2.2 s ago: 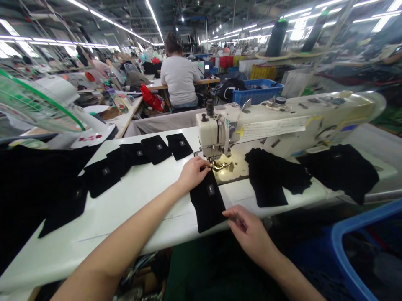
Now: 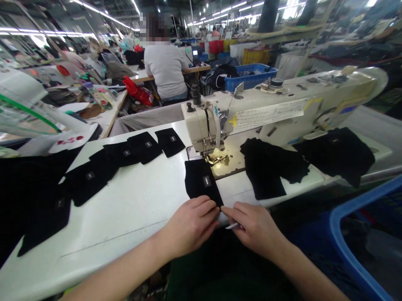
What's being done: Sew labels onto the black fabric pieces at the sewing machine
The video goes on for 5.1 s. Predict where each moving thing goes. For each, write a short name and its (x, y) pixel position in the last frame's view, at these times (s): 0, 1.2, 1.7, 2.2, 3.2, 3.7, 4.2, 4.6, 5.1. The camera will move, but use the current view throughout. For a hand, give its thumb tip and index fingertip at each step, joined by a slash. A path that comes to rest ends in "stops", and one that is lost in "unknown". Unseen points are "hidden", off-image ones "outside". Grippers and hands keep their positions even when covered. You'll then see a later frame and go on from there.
black labeled fabric piece: (202, 181) (193, 158) (187, 148) (183, 146) (169, 193) (154, 141) (152, 133) (137, 150) (139, 143)
black labeled fabric piece: (170, 141) (170, 141) (170, 141) (170, 141) (170, 141) (170, 141) (170, 141) (159, 142) (145, 144)
small metal thread snips: (232, 226) (215, 187) (216, 189) (220, 191) hidden hidden hidden hidden hidden
left hand: (218, 222)/(223, 216) (206, 183)/(210, 178) (203, 170)/(206, 166) (200, 167)/(206, 165) (177, 221)/(184, 210) (174, 152)/(178, 148) (167, 145)/(171, 143) (154, 159)/(157, 159) (152, 153)/(155, 153)
right hand: (236, 220)/(222, 210) (219, 187)/(212, 179) (221, 189)/(214, 183) (222, 191)/(215, 185) (167, 167)/(169, 165) (147, 132)/(150, 125) (140, 130)/(142, 125) (130, 148)/(132, 143) (133, 141)/(136, 137)

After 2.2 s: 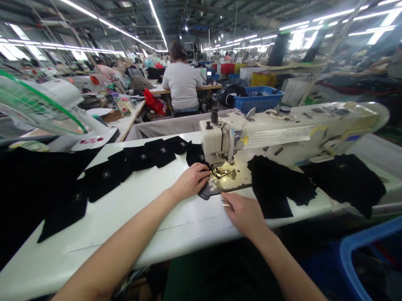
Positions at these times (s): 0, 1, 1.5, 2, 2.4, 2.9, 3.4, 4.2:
black labeled fabric piece: (195, 156) (180, 199) (170, 148) (169, 141) (153, 155) (156, 149) (157, 146) (135, 147)
black labeled fabric piece: (178, 145) (178, 145) (178, 145) (178, 145) (169, 148) (158, 150) (159, 147) (136, 149)
black labeled fabric piece: (160, 152) (160, 152) (160, 152) (160, 152) (160, 152) (165, 149) (170, 145) (151, 146)
black labeled fabric piece: (139, 157) (139, 157) (139, 157) (139, 157) (139, 157) (139, 157) (139, 157) (139, 148)
left hand: (209, 177)/(214, 176) (183, 229)/(191, 219) (185, 160)/(189, 157) (180, 153)/(184, 152) (166, 166)/(168, 165) (165, 160)/(168, 159) (165, 158)/(168, 158) (145, 160)/(149, 159)
right hand: (228, 204)/(221, 197) (177, 174)/(179, 172) (163, 139)/(166, 134) (157, 137)/(159, 133) (145, 152)/(147, 148) (149, 146)/(151, 143) (151, 144)/(153, 140) (131, 146)/(133, 142)

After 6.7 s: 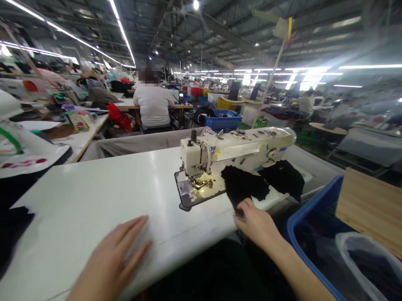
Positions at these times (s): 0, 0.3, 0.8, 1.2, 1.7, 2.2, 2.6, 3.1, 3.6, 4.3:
black labeled fabric piece: (238, 194) (242, 190) (231, 209) (212, 225) (204, 218) (199, 220) (197, 213) (197, 214) (196, 210) (195, 201)
small metal thread snips: (239, 213) (246, 212) (254, 221) (234, 222) (233, 224) hidden hidden hidden (216, 232) (221, 244)
left hand: (158, 246)/(160, 223) (222, 225)/(233, 203) (223, 195)/(220, 195) (206, 195)/(201, 195) (196, 186)/(194, 190) (194, 191)/(195, 193) (193, 189)/(195, 188) (192, 189)/(195, 188) (192, 188)/(195, 187) (205, 232)/(210, 222)
right hand: (239, 213)/(238, 208) (248, 210)/(239, 206) (239, 217)/(235, 217) (222, 222)/(221, 231) (222, 229)/(219, 225) (220, 236)/(210, 233) (217, 229)/(211, 230) (217, 229)/(211, 231) (219, 230)/(212, 232) (218, 233)/(211, 230)

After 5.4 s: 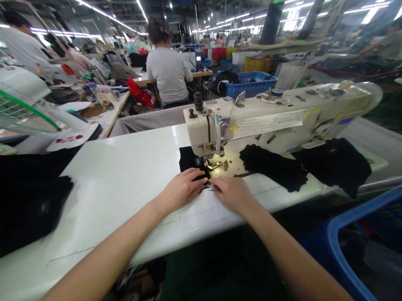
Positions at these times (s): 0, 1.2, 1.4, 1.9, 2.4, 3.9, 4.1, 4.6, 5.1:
black labeled fabric piece: (192, 163) (185, 150) (184, 149) (134, 158) (135, 164) stops
black labeled fabric piece: (274, 167) (272, 162) (271, 161) (265, 178) (216, 229) (203, 202) (203, 201) (202, 200) (200, 185)
small metal thread snips: (214, 187) (260, 170) (267, 174) (308, 193) (245, 213) (229, 226) (228, 225) (224, 221) (228, 233)
left hand: (203, 185)/(209, 181) (201, 168)/(204, 164) (200, 168)/(205, 163) (167, 171)/(165, 170) (220, 192)/(217, 190) (202, 171)/(206, 169) (201, 171)/(207, 169) (201, 170)/(206, 168) (213, 208)/(216, 205)
right hand: (215, 187)/(210, 184) (257, 170)/(256, 162) (260, 168)/(256, 167) (282, 173)/(276, 168) (226, 210)/(222, 214) (232, 224)/(220, 220) (232, 224)/(220, 220) (230, 222)/(219, 219) (232, 227)/(218, 216)

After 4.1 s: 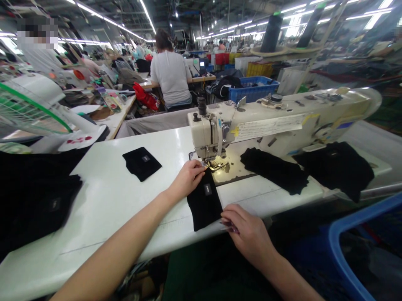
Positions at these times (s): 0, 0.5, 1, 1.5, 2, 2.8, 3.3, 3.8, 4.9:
black labeled fabric piece: (205, 201) (204, 199) (202, 184) (201, 179) (197, 165) (189, 153) (188, 150) (154, 154) (143, 160)
black labeled fabric piece: (274, 171) (274, 171) (274, 171) (274, 171) (274, 171) (274, 171) (274, 171) (276, 163) (242, 234)
small metal thread snips: (229, 225) (225, 221) (229, 233) (225, 215) (216, 191) (218, 191) (265, 174) hidden (264, 204)
left hand: (204, 172)/(209, 170) (203, 171)/(208, 169) (214, 207)/(218, 205) (212, 212)/(219, 205) (208, 191)/(213, 186) (204, 171)/(208, 168) (203, 170)/(206, 165) (164, 172)/(168, 166) (232, 190)/(229, 191)
right hand: (233, 224)/(221, 220) (231, 222)/(220, 219) (233, 227)/(220, 216) (228, 214)/(216, 205) (219, 190)/(212, 186) (221, 190)/(213, 184) (262, 175)/(261, 168) (261, 171)/(261, 174) (246, 204)/(244, 205)

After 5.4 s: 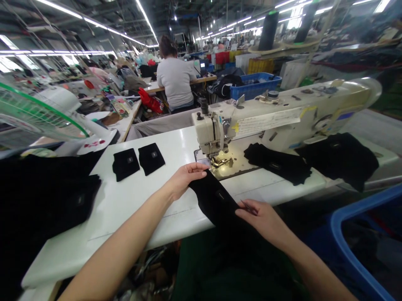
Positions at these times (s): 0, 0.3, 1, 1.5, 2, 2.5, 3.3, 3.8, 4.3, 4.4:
black labeled fabric piece: (217, 200) (217, 201) (218, 191) (219, 196) (221, 197) (222, 196) (220, 198) (222, 198) (220, 196) (218, 196)
small metal thread snips: (249, 208) (249, 208) (251, 193) (243, 196) (239, 196) (239, 196) (240, 196) (241, 194) (241, 197) (240, 201)
left hand: (209, 176)/(208, 170) (207, 173)/(205, 170) (200, 171)/(199, 170) (228, 192)/(231, 193) (228, 193)/(230, 194) (229, 193)/(231, 194) (228, 194)/(230, 195) (229, 193)/(231, 195) (232, 187)/(229, 190) (229, 183)/(226, 185)
right hand: (236, 210)/(236, 214) (237, 211)/(237, 211) (238, 196)/(238, 191) (241, 197)/(241, 201) (236, 199)/(237, 206) (237, 199)/(238, 205) (237, 198)/(238, 204) (238, 196)/(239, 203) (230, 200)/(235, 205) (230, 202)/(236, 210)

